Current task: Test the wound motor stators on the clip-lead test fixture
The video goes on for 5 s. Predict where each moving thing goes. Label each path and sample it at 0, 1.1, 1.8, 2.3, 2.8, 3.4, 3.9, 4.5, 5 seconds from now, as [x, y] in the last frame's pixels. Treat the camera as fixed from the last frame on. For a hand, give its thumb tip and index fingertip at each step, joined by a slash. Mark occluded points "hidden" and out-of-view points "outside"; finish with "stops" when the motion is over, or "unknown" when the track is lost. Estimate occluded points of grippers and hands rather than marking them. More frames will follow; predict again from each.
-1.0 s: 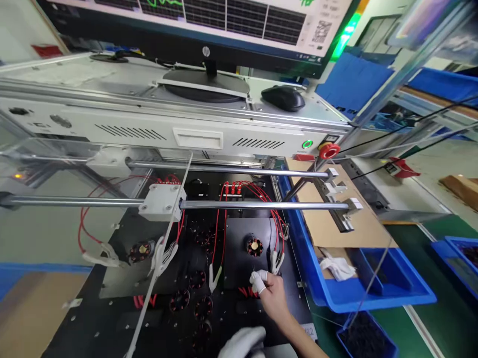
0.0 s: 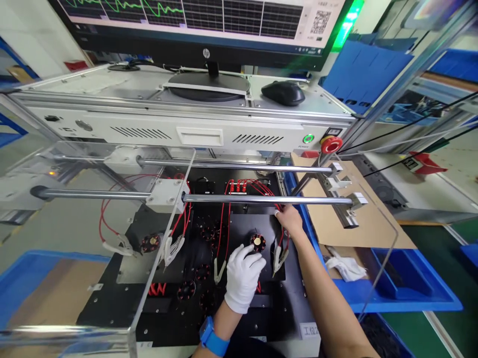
white alligator clip with red lead: [279, 259] [280, 253] [268, 251] stops
white alligator clip with red lead: hidden hidden [291, 245] [289, 240] [279, 252] stops
white alligator clip with red lead: [219, 271] [219, 271] [219, 271] [219, 271] [225, 265] [234, 256] hidden hidden hidden
left hand: [259, 260]/[267, 262] [266, 257]/[270, 259] [266, 256]/[271, 258] [249, 262]/[254, 257] [229, 264]/[230, 257] [224, 243]/[214, 237] [264, 256]/[258, 233] [263, 250]/[257, 232] [256, 248]/[262, 232]

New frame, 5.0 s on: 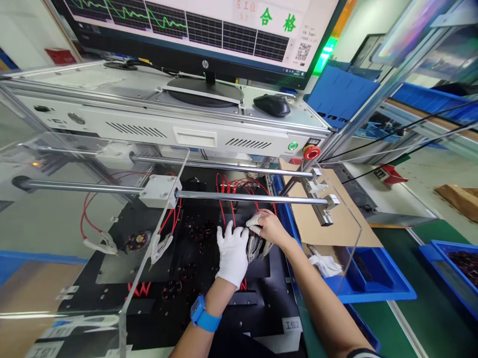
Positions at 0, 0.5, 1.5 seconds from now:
left hand: [243, 246]/[249, 231] [243, 246]/[250, 230] [240, 246]/[237, 221]
right hand: [251, 227]/[246, 226] [250, 227]/[246, 225] [248, 230]/[248, 237]

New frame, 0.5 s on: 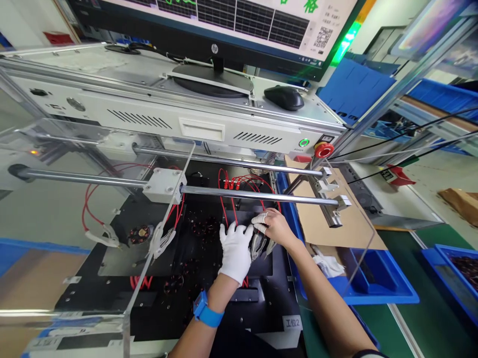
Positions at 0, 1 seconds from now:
left hand: [246, 244]/[254, 227] [243, 243]/[241, 218]
right hand: [255, 225]/[250, 222] [252, 227]/[252, 234]

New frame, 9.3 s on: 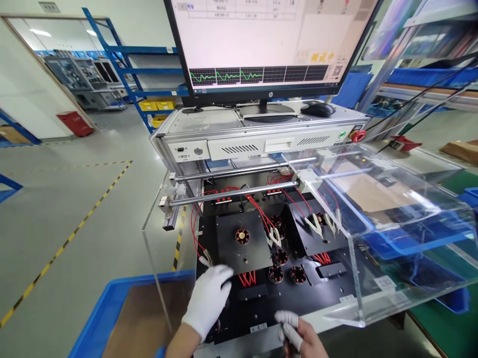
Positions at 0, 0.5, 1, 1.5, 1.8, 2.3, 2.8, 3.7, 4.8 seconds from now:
white alligator clip with red lead: [272, 239] hidden hidden hidden hidden hidden hidden hidden [268, 222]
left hand: [225, 281]/[233, 271] [246, 242]/[245, 224] [246, 243]/[247, 224] [245, 242]/[246, 225] [245, 242]/[246, 225] [245, 241]/[247, 224] [245, 242]/[248, 224] [245, 243]/[235, 218] [249, 249]/[254, 248]
right hand: [283, 324]/[274, 322] [250, 216]/[252, 216] [247, 216]/[248, 216] [245, 216]/[247, 218] [247, 217]/[246, 218] [245, 219]/[245, 220] [256, 225]/[250, 226] [244, 225]/[241, 226] [266, 222]/[266, 218]

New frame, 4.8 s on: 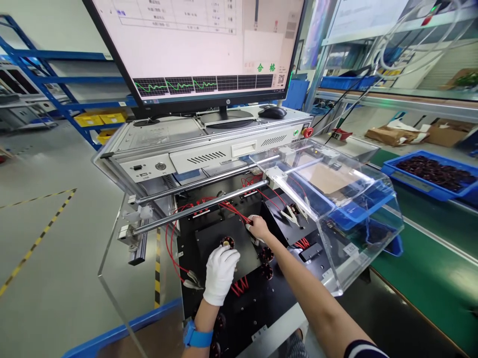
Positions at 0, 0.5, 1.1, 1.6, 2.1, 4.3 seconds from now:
white alligator clip with red lead: [249, 225] [248, 248] [242, 242] [240, 242] [240, 242] hidden
right hand: [248, 225]/[247, 221] [246, 243]/[248, 228] [241, 226]/[240, 227] [245, 223]/[244, 230] [248, 223]/[247, 229] unknown

